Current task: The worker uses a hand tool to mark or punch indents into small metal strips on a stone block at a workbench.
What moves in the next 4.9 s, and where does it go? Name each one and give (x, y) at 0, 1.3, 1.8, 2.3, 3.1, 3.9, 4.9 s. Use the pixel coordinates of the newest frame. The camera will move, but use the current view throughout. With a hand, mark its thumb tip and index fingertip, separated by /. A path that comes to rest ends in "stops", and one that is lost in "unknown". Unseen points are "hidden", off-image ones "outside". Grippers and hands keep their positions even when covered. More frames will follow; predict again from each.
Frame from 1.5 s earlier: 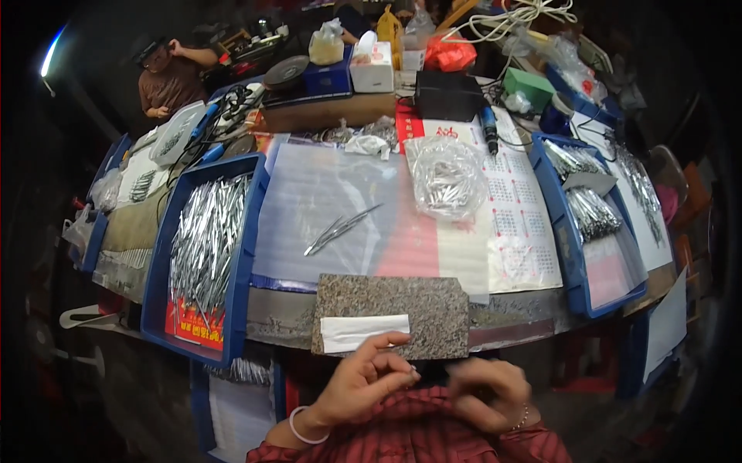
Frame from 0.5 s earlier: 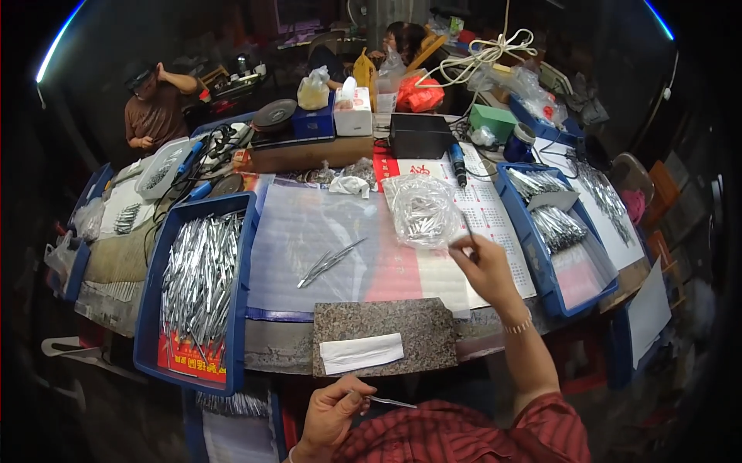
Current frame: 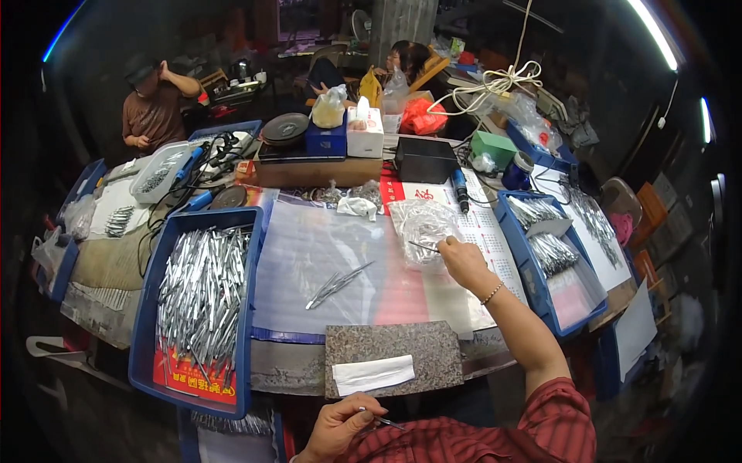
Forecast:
silver metal tweezer strip: (385, 421) (468, 400) (435, 416) (431, 389) (420, 407) hidden hidden
thin dark hand tool: (428, 248) (493, 386) (464, 410) (464, 380) (462, 397) hidden hidden
left hand: (374, 412)/(383, 411) (340, 429)/(344, 429) (395, 429)/(397, 424) (349, 402)/(350, 395) (374, 418)/(377, 413) (443, 338)/(450, 333) (513, 233)/(520, 230)
right hand: (452, 255)/(448, 253) (480, 400)/(477, 398) (444, 422)/(440, 416) (440, 395)/(434, 383) (428, 408)/(426, 401) (501, 368)/(504, 342) (510, 261)/(509, 217)

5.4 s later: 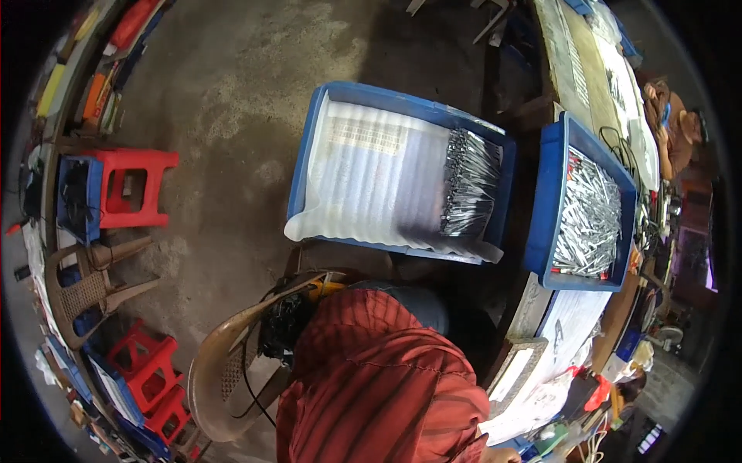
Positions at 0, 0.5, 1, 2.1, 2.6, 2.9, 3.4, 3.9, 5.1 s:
silver metal tweezer strip: hidden hidden hidden hidden hidden (519, 423) (495, 421) (517, 390) (486, 398)
thin dark hand tool: hidden hidden hidden hidden hidden (527, 415) (486, 442) (509, 414) (465, 430)
left hand: outside (497, 432)/(497, 433) unknown
right hand: outside outside/(492, 462) (534, 416)/(540, 416) (591, 454)/(590, 446) (555, 442)/(560, 439) (508, 419)/(518, 421) (489, 429)/(490, 425) (513, 399)/(516, 394) (469, 410)/(481, 409)

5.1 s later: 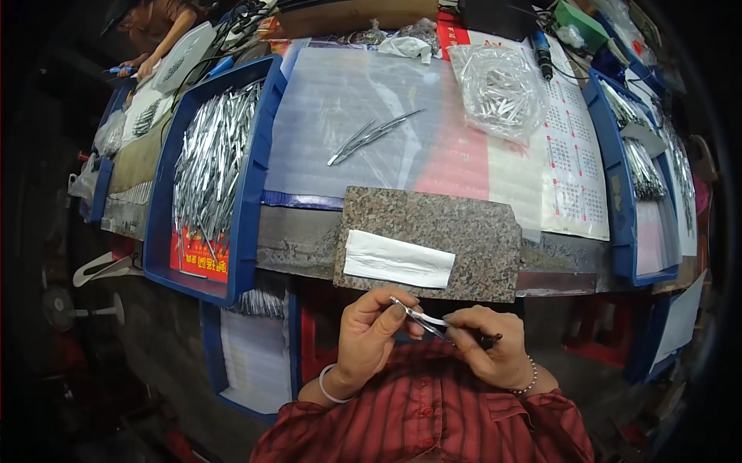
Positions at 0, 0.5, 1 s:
silver metal tweezer strip: (422, 318) (418, 330) (472, 323)
thin dark hand tool: (488, 338) (450, 373) hidden
left hand: (396, 311)/(409, 299) (398, 317)/(410, 308) (345, 341)/(347, 338)
right hand: (452, 331)/(448, 317) (436, 350)/(431, 335) (484, 342)/(484, 330)

